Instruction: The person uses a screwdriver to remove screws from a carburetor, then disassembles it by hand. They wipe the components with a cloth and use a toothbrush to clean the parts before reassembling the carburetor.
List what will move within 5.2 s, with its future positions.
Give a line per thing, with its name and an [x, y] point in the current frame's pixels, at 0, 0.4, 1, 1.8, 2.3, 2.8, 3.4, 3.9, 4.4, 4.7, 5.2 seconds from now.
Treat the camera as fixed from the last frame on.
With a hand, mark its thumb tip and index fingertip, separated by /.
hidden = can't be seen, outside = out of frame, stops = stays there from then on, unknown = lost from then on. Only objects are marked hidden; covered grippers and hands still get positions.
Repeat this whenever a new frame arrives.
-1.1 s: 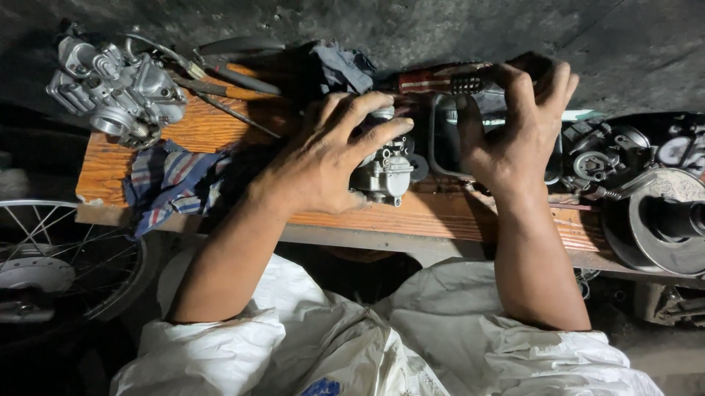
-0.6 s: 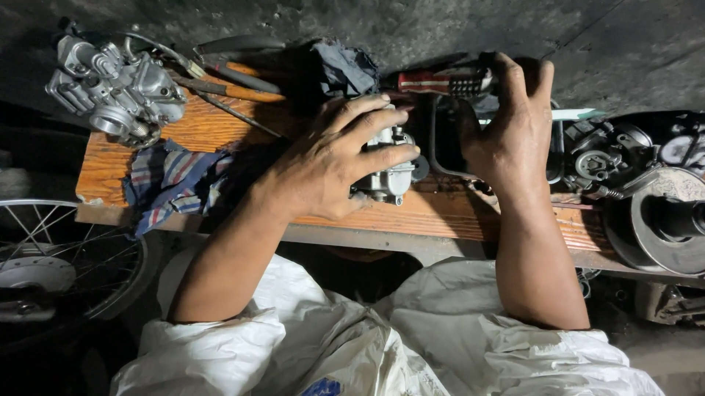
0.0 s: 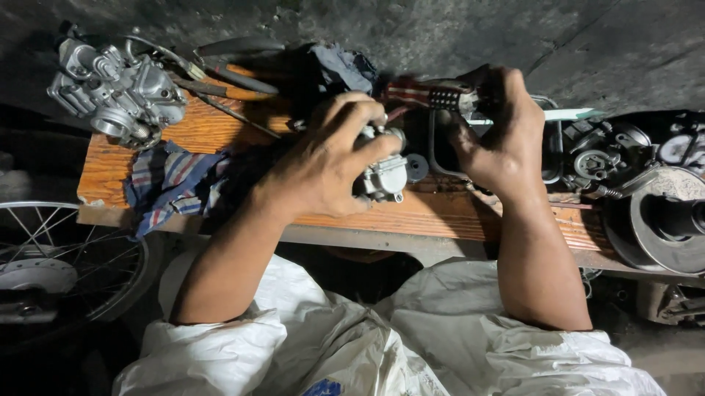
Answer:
small silver carburetor: [380, 165] [370, 148] [367, 130] [358, 110] [364, 124] [376, 145] [387, 162] [392, 168] [394, 159] [395, 170] [397, 166]
screwdriver with American flag handle: [427, 95] [472, 88] [468, 98] [476, 98] [450, 118] [478, 116] [526, 118] [552, 129] [562, 133] [557, 132] [574, 133]
left hand: [373, 190]/[390, 144] [381, 192]/[356, 114] [392, 166]/[363, 96] [398, 143]/[335, 77] [373, 158]/[365, 94] [382, 170]/[379, 115] [406, 202]/[392, 133] [405, 221]/[399, 138] [406, 205]/[397, 123] [405, 228]/[395, 132] [410, 199]/[400, 129]
right hand: [450, 112]/[473, 87] [512, 92]/[547, 70] [508, 106]/[544, 76] [522, 101]/[556, 75] [482, 117]/[507, 85] [522, 106]/[547, 77] [594, 112]/[612, 87] [628, 122]/[661, 92] [643, 121]/[657, 87] [636, 125]/[656, 86] [656, 129]/[676, 91]

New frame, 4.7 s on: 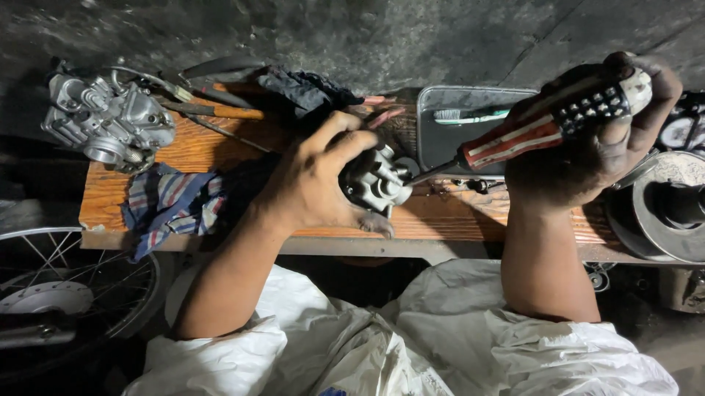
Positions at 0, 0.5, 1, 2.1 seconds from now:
small silver carburetor: [377, 179] [379, 176] [389, 171] [390, 171]
screwdriver with American flag handle: [534, 132] [549, 133] [507, 134] [495, 132]
left hand: [390, 237]/[374, 141] [395, 208]/[379, 138] [402, 205]/[392, 132] [401, 203]/[388, 132]
right hand: [612, 121]/[632, 78] [632, 124]/[651, 84] [574, 133]/[592, 82] [566, 131]/[576, 78]

